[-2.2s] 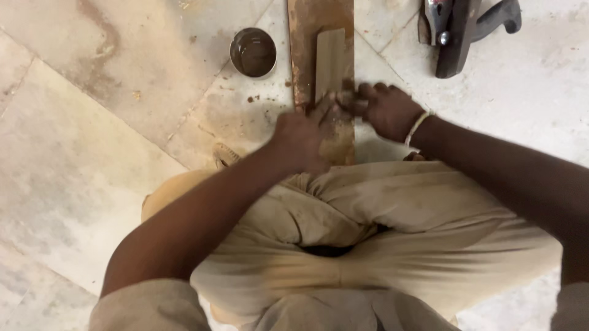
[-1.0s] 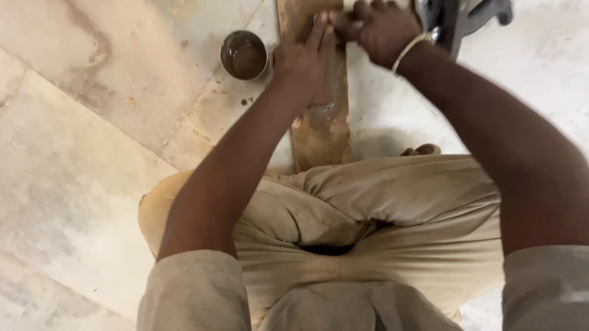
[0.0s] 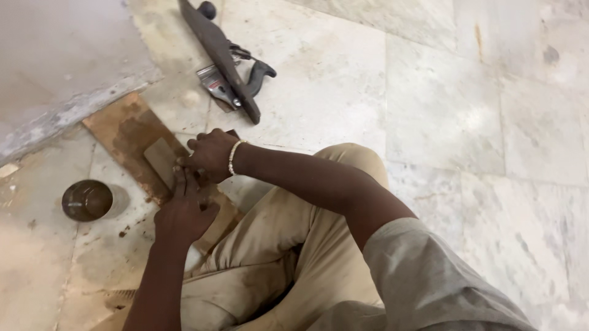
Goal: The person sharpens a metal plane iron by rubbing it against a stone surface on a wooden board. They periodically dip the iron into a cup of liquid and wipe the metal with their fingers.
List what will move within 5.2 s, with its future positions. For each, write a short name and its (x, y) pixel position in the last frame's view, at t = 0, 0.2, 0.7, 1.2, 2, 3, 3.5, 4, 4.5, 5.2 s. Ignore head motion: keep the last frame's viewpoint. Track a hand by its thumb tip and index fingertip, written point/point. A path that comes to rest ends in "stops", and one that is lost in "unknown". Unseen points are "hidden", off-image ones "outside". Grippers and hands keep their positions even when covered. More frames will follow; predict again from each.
slotted metal plane iron: (204, 158) (204, 159) (204, 158) (202, 158) (210, 161) (217, 162) (223, 169) (213, 173) (214, 177) (185, 148)
left hand: (216, 207)/(187, 169) (217, 205)/(188, 165) (213, 206)/(183, 166) (213, 205)/(184, 166) (218, 208)/(190, 168) (221, 213)/(202, 168) (232, 223)/(203, 173) (228, 222)/(201, 179) (231, 230)/(199, 184) (202, 195)/(166, 154)
right hand: (205, 181)/(187, 161) (203, 179)/(179, 160) (208, 178)/(182, 161) (204, 180)/(178, 160) (211, 180)/(194, 164) (216, 177)/(198, 163) (219, 178)/(208, 167) (213, 186)/(193, 172) (213, 194)/(194, 178) (189, 160)/(166, 143)

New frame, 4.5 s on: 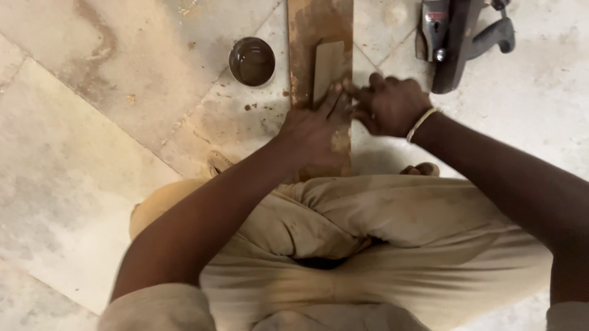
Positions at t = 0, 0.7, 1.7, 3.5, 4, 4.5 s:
slotted metal plane iron: (364, 102) (357, 49) (353, 55) (351, 96) (351, 86) (352, 62)
left hand: (343, 163)/(343, 97) (337, 111)/(333, 44) (326, 116)/(331, 44) (312, 140)/(326, 86) (317, 146)/(327, 80) (330, 130)/(330, 60)
right hand: (351, 118)/(345, 89) (350, 66)/(344, 32) (346, 67)/(350, 48) (346, 109)/(335, 79) (350, 97)/(343, 75) (345, 69)/(355, 58)

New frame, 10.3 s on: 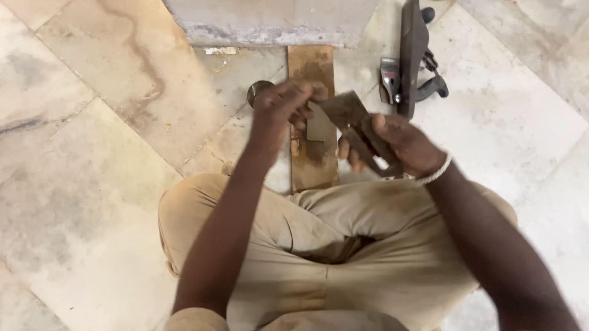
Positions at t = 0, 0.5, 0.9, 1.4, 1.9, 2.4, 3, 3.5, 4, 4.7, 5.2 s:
slotted metal plane iron: (359, 131) (321, 123) (325, 121) (323, 118) (331, 114) (321, 118) (321, 118) (328, 111) (323, 114) (341, 109) (337, 111)
left hand: (311, 90)/(320, 87) (317, 99)/(324, 85) (321, 102)/(321, 86) (310, 85)/(311, 89) (301, 93)/(300, 98) (312, 87)/(302, 95) (309, 93)/(306, 92) (296, 92)/(299, 94) (302, 88)/(302, 83) (322, 85)/(316, 71) (309, 78)/(308, 77)
right hand: (375, 121)/(343, 136) (340, 103)/(313, 138) (347, 104)/(318, 140) (343, 105)/(314, 135) (354, 101)/(319, 126) (343, 107)/(314, 132) (344, 106)/(312, 130) (352, 97)/(313, 118) (345, 98)/(318, 127) (352, 94)/(336, 139) (354, 90)/(329, 124)

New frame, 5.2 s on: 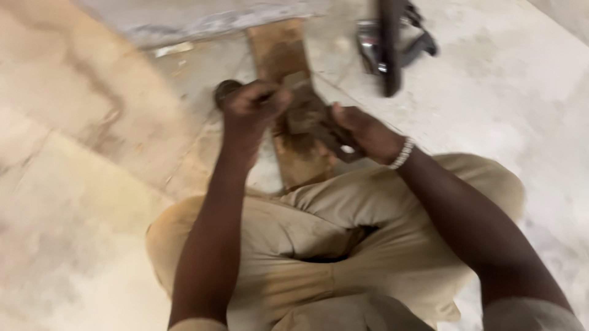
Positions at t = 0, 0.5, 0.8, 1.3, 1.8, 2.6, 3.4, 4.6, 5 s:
slotted metal plane iron: (322, 124) (321, 129) (317, 133) (314, 133) (314, 135) (318, 130) (313, 135) (317, 132) (320, 123)
left hand: (286, 96)/(286, 93) (299, 112)/(296, 86) (300, 115)/(301, 89) (301, 116)/(305, 91) (303, 110)/(301, 105) (287, 110)/(288, 105) (287, 111)/(287, 108) (283, 113)/(283, 111) (287, 104)/(285, 97)
right hand: (336, 102)/(317, 138) (337, 106)/(315, 138) (332, 110)/(314, 142) (330, 111)/(315, 151) (328, 113)/(326, 155) (335, 108)/(306, 133) (327, 116)/(341, 154) (335, 112)/(311, 139) (334, 105)/(306, 126)

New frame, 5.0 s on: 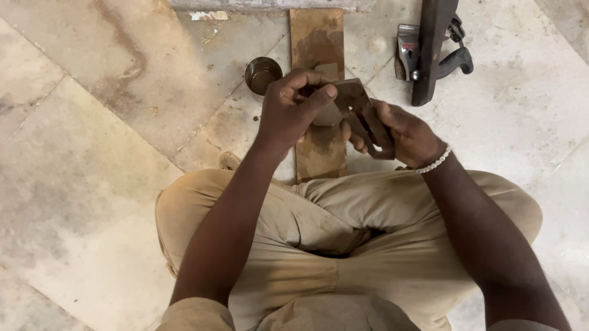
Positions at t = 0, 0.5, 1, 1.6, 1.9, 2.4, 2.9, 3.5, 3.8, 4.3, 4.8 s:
slotted metal plane iron: (364, 118) (363, 105) (353, 98) (356, 89) (359, 98) (354, 77) (352, 69) (354, 101) (350, 69) (354, 83) (355, 116)
left hand: (333, 92)/(332, 84) (335, 134)/(342, 98) (342, 144)/(336, 99) (352, 133)/(343, 85) (352, 141)/(339, 93) (344, 123)/(333, 75) (339, 117)/(333, 66) (334, 148)/(334, 96) (334, 121)/(330, 69) (338, 137)/(332, 84) (338, 159)/(337, 102)
right hand: (384, 101)/(345, 119) (354, 117)/(346, 89) (346, 109)/(342, 92) (345, 102)/(344, 86) (350, 109)/(345, 90) (347, 91)/(341, 70) (346, 84)/(339, 61) (346, 114)/(337, 89) (344, 87)/(334, 61) (344, 101)/(336, 74) (351, 117)/(339, 97)

